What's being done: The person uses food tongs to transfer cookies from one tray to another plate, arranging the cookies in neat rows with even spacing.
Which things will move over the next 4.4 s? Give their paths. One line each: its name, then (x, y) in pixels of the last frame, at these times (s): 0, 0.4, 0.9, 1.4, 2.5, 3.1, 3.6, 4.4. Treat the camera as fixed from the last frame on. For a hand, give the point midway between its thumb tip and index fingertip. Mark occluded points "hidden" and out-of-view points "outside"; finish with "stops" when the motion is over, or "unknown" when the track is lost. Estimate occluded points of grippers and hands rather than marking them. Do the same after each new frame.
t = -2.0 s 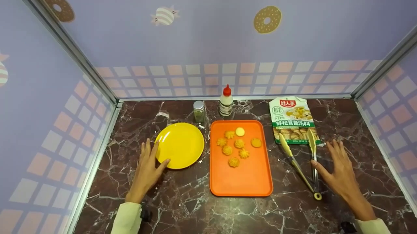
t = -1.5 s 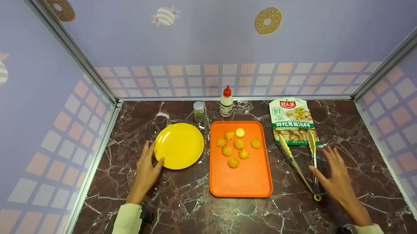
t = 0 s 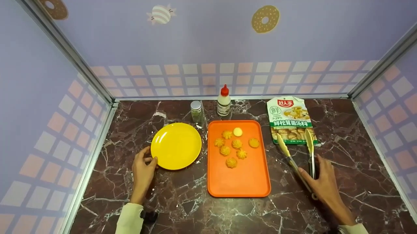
metal tongs with yellow tips: (304, 161) (303, 161) (303, 161) (303, 161) (303, 161) (300, 160) (301, 157) (296, 154)
right hand: (306, 159) (304, 160) (303, 162) (302, 163) (300, 164) (299, 162) (301, 156) (296, 153)

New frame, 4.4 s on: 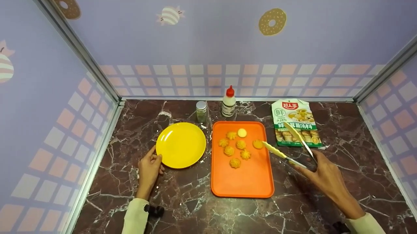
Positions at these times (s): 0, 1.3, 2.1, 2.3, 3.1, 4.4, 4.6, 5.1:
metal tongs with yellow tips: (300, 156) (293, 154) (292, 148) (290, 146) (287, 142) (285, 140) (285, 142) (284, 145)
right hand: (300, 155) (294, 153) (291, 145) (290, 144) (285, 139) (288, 144) stops

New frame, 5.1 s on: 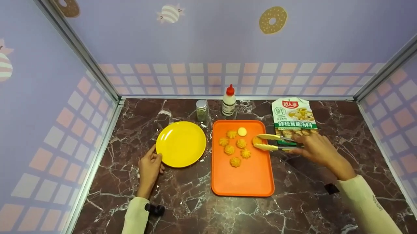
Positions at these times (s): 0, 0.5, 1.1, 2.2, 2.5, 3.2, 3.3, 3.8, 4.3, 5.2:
metal tongs with yellow tips: (284, 144) (283, 142) (278, 138) (265, 133) (260, 131) (247, 130) (245, 129) (232, 129) (221, 129) (209, 132)
round golden cookie: (257, 141) (256, 138) (249, 135) (237, 132) (232, 130) (218, 130) (216, 130) (204, 131) (195, 131) (185, 134)
right hand: (288, 144) (287, 141) (280, 138) (268, 133) (262, 129) (248, 128) (245, 127) (233, 127) (224, 127) (213, 133)

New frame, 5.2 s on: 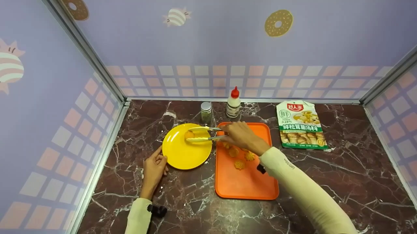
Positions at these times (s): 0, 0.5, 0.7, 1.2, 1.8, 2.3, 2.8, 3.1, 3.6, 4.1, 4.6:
metal tongs with yellow tips: (213, 134) (208, 134) (207, 135) (207, 135) (208, 134) (210, 135) (218, 136) (223, 137) (230, 139) (242, 144) (249, 146)
right hand: (218, 135) (211, 134) (211, 136) (209, 136) (210, 134) (214, 133) (222, 137) (227, 138) (234, 140) (245, 144) (254, 146)

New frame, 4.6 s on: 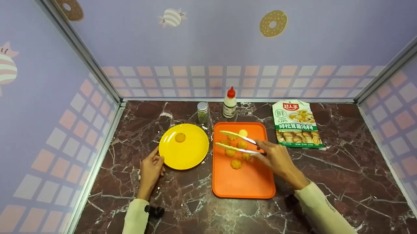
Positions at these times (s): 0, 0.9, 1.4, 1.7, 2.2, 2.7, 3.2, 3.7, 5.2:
metal tongs with yellow tips: (245, 146) (252, 149) (255, 150) (258, 151) (263, 154) (268, 158) (268, 163) (268, 165) (263, 159)
right hand: (250, 146) (258, 149) (262, 151) (264, 152) (270, 155) (275, 158) (274, 162) (273, 165) (270, 161)

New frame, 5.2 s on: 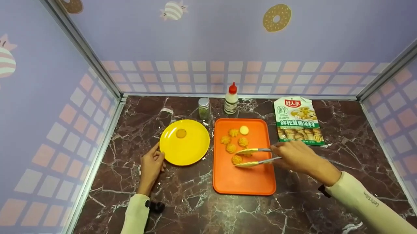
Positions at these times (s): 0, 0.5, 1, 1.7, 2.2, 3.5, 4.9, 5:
swirled golden cookie: (237, 159) (237, 159) (237, 160) (237, 160) (238, 159) (241, 153) (231, 146) (231, 147)
right hand: (272, 158) (270, 157) (271, 159) (270, 159) (272, 159) (276, 157) (267, 151) (266, 151)

